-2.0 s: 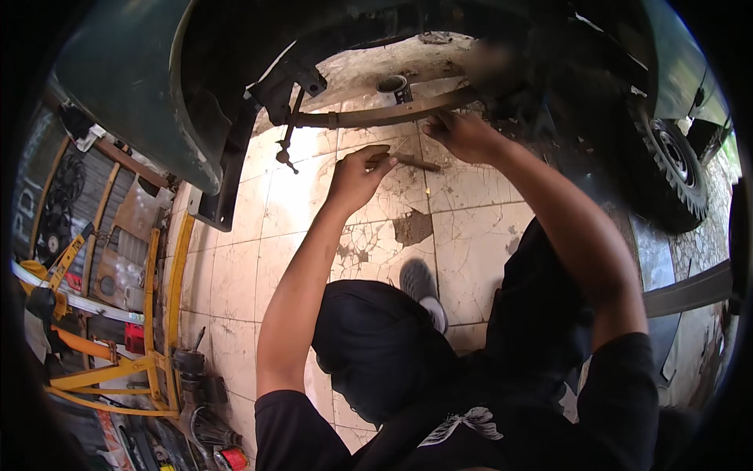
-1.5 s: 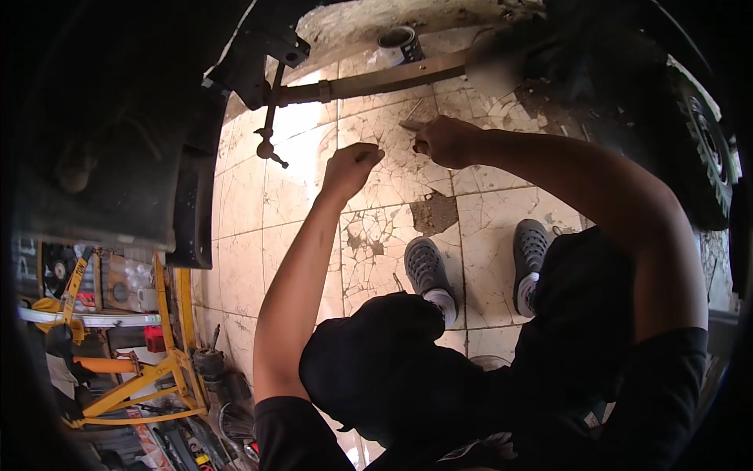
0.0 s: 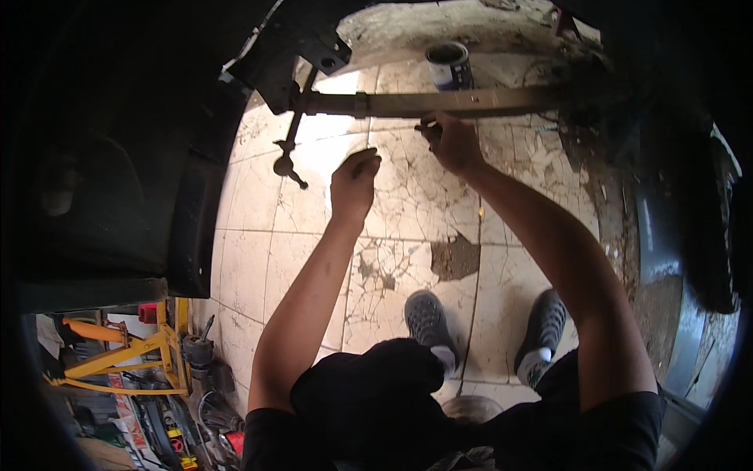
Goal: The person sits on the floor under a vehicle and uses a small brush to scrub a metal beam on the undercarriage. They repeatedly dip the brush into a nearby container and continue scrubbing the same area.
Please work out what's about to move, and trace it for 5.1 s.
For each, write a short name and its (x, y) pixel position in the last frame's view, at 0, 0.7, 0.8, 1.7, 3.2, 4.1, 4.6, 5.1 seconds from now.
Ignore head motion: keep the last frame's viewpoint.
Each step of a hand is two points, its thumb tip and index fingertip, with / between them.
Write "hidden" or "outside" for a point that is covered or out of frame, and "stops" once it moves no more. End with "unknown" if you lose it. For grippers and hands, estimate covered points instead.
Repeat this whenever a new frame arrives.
small folded piece of brown sandpaper: (422, 127) (362, 112) (365, 103) (434, 204) (370, 86) (398, 106) (383, 97) (377, 103)
left hand: (376, 160)/(375, 152) (349, 131)/(343, 118) (350, 130)/(347, 118) (391, 148)/(391, 138) (356, 126)/(357, 128) (364, 144)/(359, 148) (377, 138)/(370, 141) (353, 147)/(361, 136)
right hand: (421, 126)/(426, 121) (364, 118)/(363, 114) (364, 108)/(366, 107) (440, 210)/(436, 204) (373, 92)/(372, 89) (402, 112)/(403, 113) (385, 104)/(388, 105) (382, 108)/(383, 106)

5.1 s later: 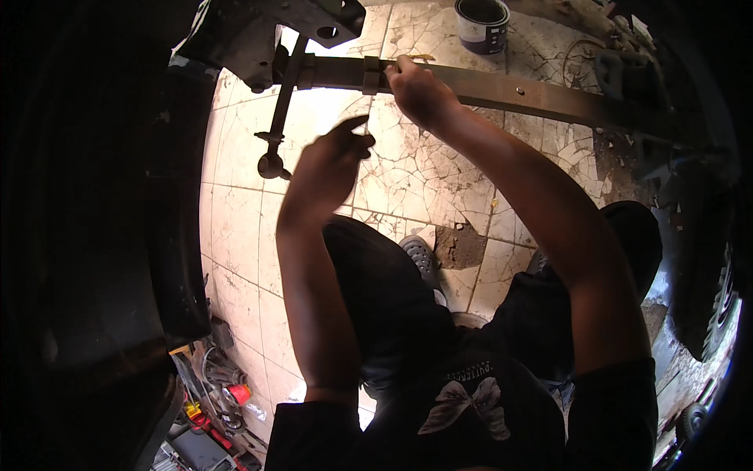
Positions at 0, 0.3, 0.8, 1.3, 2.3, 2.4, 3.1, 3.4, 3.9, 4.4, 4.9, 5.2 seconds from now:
small folded piece of brown sandpaper: (389, 68) (381, 74) (374, 76) (375, 76) (359, 78) (354, 82) (393, 152) (384, 171) (390, 189) (395, 177) (391, 180) (378, 179)
left hand: (358, 144)/(368, 123) (368, 113)/(366, 111) (372, 126)/(377, 117) (372, 86)/(385, 97) (328, 107)/(337, 102) (328, 106)/(336, 102) (383, 153)/(377, 142) (379, 176)/(371, 162) (388, 201)/(382, 182) (399, 193)/(398, 180) (396, 193)/(397, 177) (384, 190)/(380, 169)
right hand: (397, 78)/(396, 72) (388, 85)/(383, 78) (382, 90)/(381, 83) (401, 90)/(374, 75) (362, 87)/(356, 78) (360, 87)/(355, 78) (407, 159)/(393, 153) (392, 182)/(392, 177) (404, 191)/(404, 185) (411, 176)/(412, 171) (409, 185)/(407, 173) (398, 196)/(393, 176)

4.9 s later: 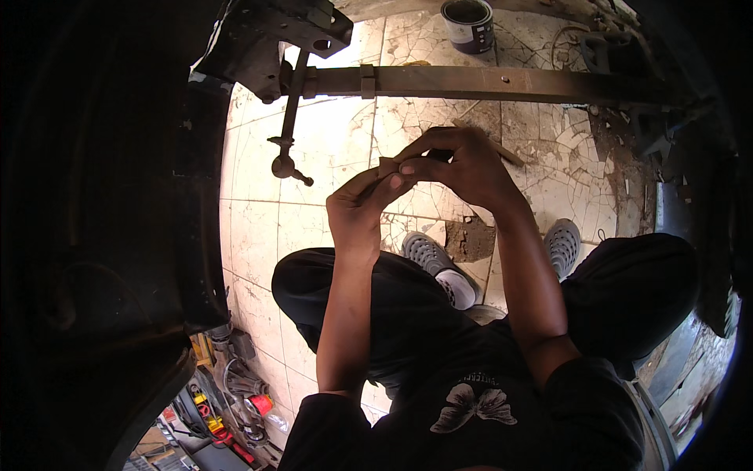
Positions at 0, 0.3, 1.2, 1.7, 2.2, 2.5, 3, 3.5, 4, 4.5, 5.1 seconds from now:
small folded piece of brown sandpaper: (389, 166) (378, 167) (383, 166) (388, 164) (391, 168) (393, 169) (386, 166) (379, 163) (387, 155) (407, 137) (403, 139)
left hand: (395, 177)/(396, 164) (385, 177)/(381, 159) (386, 173)/(377, 155) (381, 170)/(384, 156) (380, 172)/(383, 157) (387, 172)/(387, 172) (378, 169)/(381, 176) (372, 166)/(376, 163) (393, 176)/(394, 154) (405, 164)/(406, 138) (412, 172)/(403, 147)
right hand: (406, 168)/(404, 160) (397, 180)/(391, 163) (399, 172)/(391, 158) (398, 171)/(391, 160) (402, 171)/(402, 167) (402, 175)/(401, 168) (396, 172)/(390, 167) (391, 173)/(384, 160) (392, 156)/(390, 150) (419, 131)/(394, 144) (402, 157)/(399, 148)

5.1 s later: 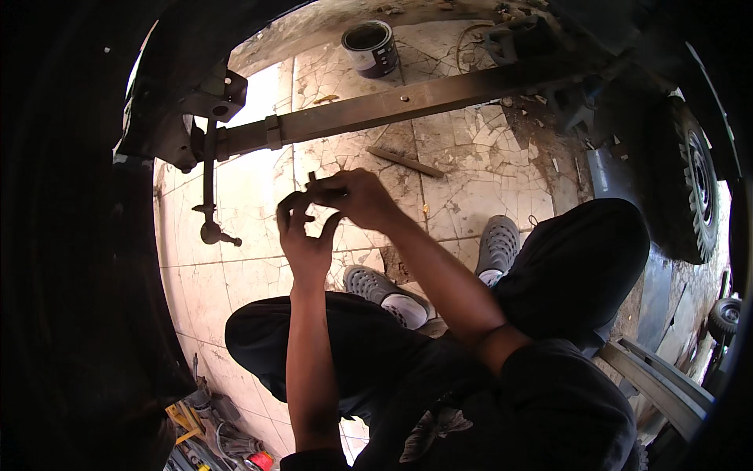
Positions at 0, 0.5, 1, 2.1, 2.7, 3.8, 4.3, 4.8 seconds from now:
small folded piece of brown sandpaper: (312, 184) (301, 195) (309, 206) (290, 215) (303, 192) (329, 150) (281, 131) (278, 129)
left hand: (328, 213)/(313, 192) (302, 205)/(291, 192) (307, 216)/(310, 202) (280, 211)/(288, 211) (297, 198)/(307, 191) (270, 167)/(280, 166) (265, 138)/(267, 140) (264, 136)/(268, 141)
right hand: (313, 202)/(310, 193) (314, 207)/(309, 197) (315, 214)/(308, 194) (293, 230)/(293, 209) (312, 197)/(305, 187) (325, 154)/(324, 142) (280, 133)/(278, 123) (280, 132)/(276, 126)

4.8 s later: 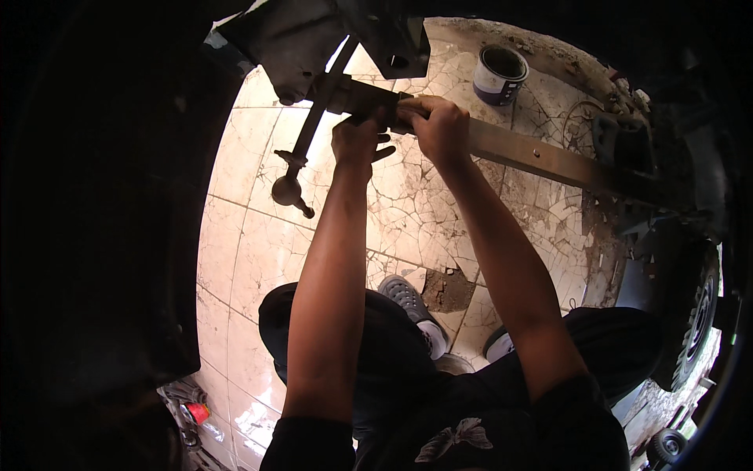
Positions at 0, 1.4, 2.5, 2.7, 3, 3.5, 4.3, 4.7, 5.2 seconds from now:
left hand: (384, 109)/(380, 115) (384, 109)/(378, 120) (381, 109)/(378, 118) (385, 107)/(379, 116) (382, 106)/(376, 114) (381, 107)/(377, 114) (374, 118)/(372, 122) stops
right hand: (404, 116)/(403, 107) (399, 107)/(401, 100) (401, 119)/(402, 111) (403, 109)/(406, 102) (402, 111)/(404, 103) (399, 110)/(404, 102) (393, 115)/(399, 110) stops

